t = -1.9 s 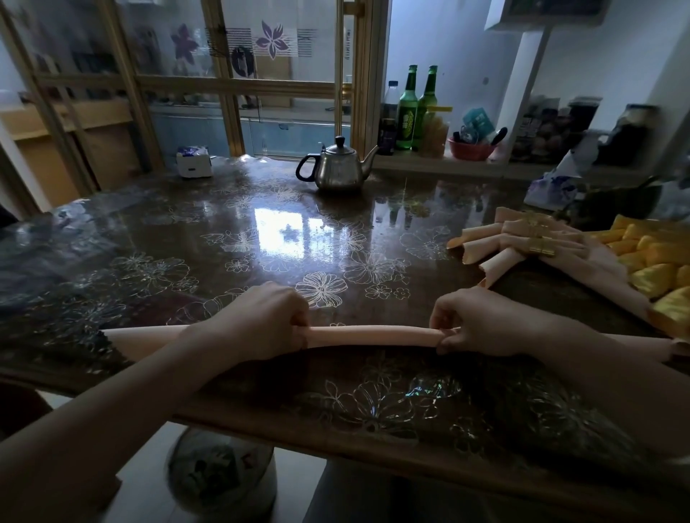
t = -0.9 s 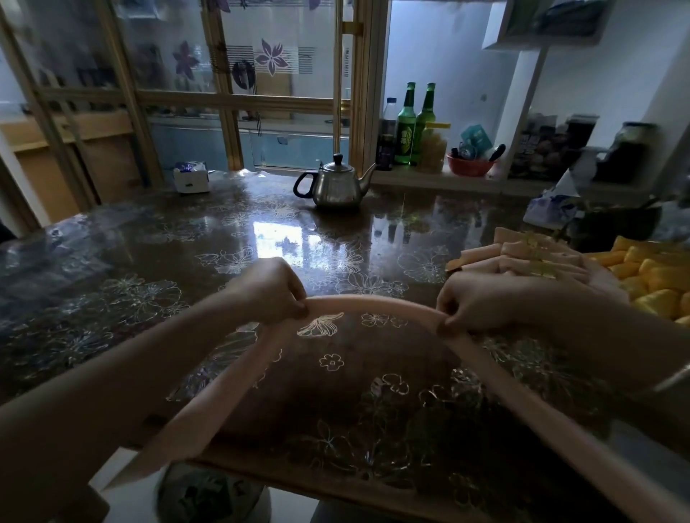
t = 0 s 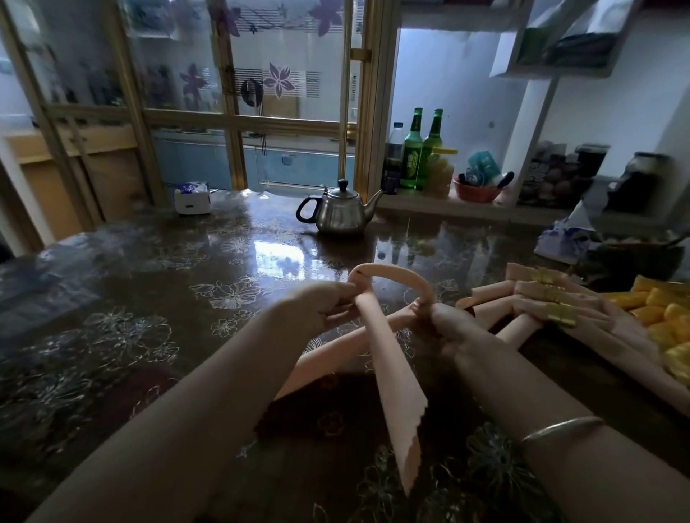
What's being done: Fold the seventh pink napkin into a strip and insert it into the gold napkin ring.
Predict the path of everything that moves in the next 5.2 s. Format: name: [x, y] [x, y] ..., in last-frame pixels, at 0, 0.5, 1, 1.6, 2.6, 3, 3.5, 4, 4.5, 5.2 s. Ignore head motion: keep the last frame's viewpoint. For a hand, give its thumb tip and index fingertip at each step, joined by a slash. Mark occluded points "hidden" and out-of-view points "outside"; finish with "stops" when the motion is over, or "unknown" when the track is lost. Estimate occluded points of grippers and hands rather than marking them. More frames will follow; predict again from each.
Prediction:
rolled pink napkin: [392, 273] [393, 298] [393, 306] [397, 310] [412, 334] [413, 331] [420, 328] [406, 313] [396, 312] [395, 313]
gold napkin ring: hidden hidden hidden hidden hidden hidden [569, 254] [515, 309] [548, 396] [545, 431]
left hand: [365, 289]/[364, 294] [373, 325]/[366, 326] [373, 325]/[354, 317] [396, 361]/[400, 357] [408, 344]/[396, 336] [406, 339]/[395, 336] [414, 342]/[408, 331] [424, 362]/[428, 343] [401, 390]/[405, 379] [414, 384]/[412, 370]
right hand: [408, 309]/[411, 311] [413, 328]/[411, 331] [391, 361]/[391, 349] [425, 341]/[416, 337] [554, 260]/[562, 272] [554, 263]/[569, 273] [559, 259]/[557, 264] [512, 321]/[519, 284] [540, 407]/[548, 374] [529, 456]/[547, 421]

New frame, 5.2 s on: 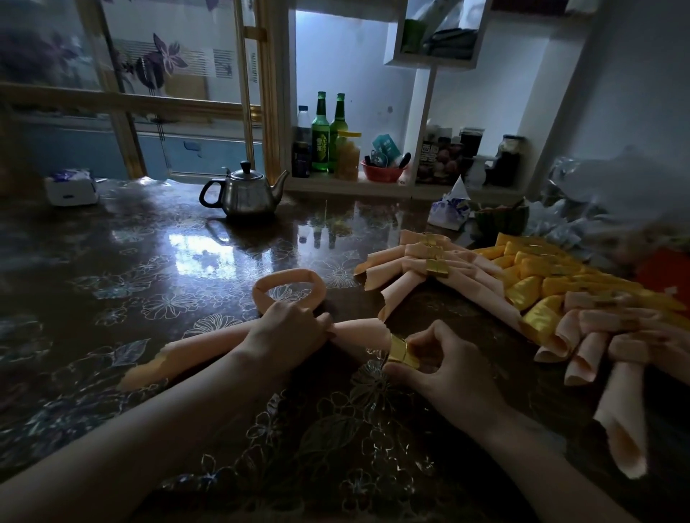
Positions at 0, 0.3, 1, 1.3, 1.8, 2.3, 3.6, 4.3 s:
rolled pink napkin: [289, 278] [290, 277] [286, 277] [283, 276] [287, 278] [289, 313] [294, 317] [300, 314]
gold napkin ring: [402, 352] [387, 332] [314, 319] [300, 313] [307, 315] [312, 322] [317, 315] [317, 315]
left hand: [312, 342]/[307, 328] [312, 343]/[305, 334] [282, 322]/[288, 307] [278, 313]/[285, 294] [285, 320]/[283, 317] [278, 320]/[272, 315] [269, 326]/[290, 312] [297, 325]/[300, 290]
right hand: [386, 372]/[407, 346] [367, 352]/[394, 326] [310, 347]/[326, 311] [293, 332]/[301, 290] [289, 326]/[295, 294] [295, 333]/[301, 292] [296, 335]/[308, 296] [303, 337]/[308, 297]

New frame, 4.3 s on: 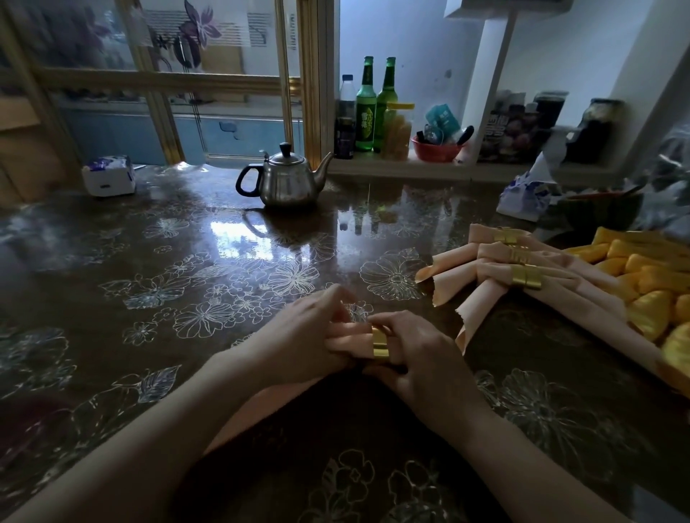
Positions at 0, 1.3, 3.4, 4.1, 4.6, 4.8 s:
rolled pink napkin: [358, 341] [391, 349] [378, 340] [380, 347] [371, 352] [349, 358]
gold napkin ring: [379, 343] [379, 348] [358, 340] [364, 346] [361, 352] [362, 358]
left hand: [357, 359]/[357, 308] [384, 371]/[378, 326] [366, 370]/[365, 320] [372, 377]/[352, 307] [346, 363]/[336, 312] [322, 364]/[323, 347]
right hand: [362, 370]/[367, 319] [408, 361]/[414, 344] [375, 303]/[363, 324] [399, 334]/[396, 324] [369, 372]/[359, 322] [354, 385]/[338, 321]

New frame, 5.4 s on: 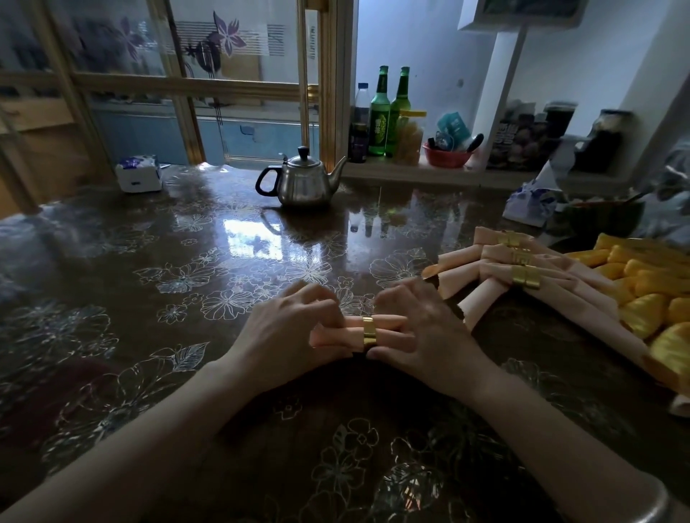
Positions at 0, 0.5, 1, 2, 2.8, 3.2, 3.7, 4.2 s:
rolled pink napkin: [377, 333] [385, 331] [365, 327] [374, 332] [528, 306] [530, 298] stops
gold napkin ring: [369, 331] [372, 329] [372, 325] [384, 336] [543, 307] [539, 299] stops
left hand: [354, 351]/[344, 324] [369, 336]/[348, 332] [360, 329]/[348, 325] [362, 337]/[351, 321] [521, 307]/[523, 291] [519, 296]/[498, 268] [517, 291]/[509, 294] [532, 293]/[505, 288]
right hand: [368, 352]/[372, 302] [396, 340]/[412, 350] [363, 343]/[362, 307] [384, 348]/[386, 312] [547, 315]/[549, 284] [556, 303]/[588, 277] [548, 294]/[570, 290] [559, 285]/[581, 288]

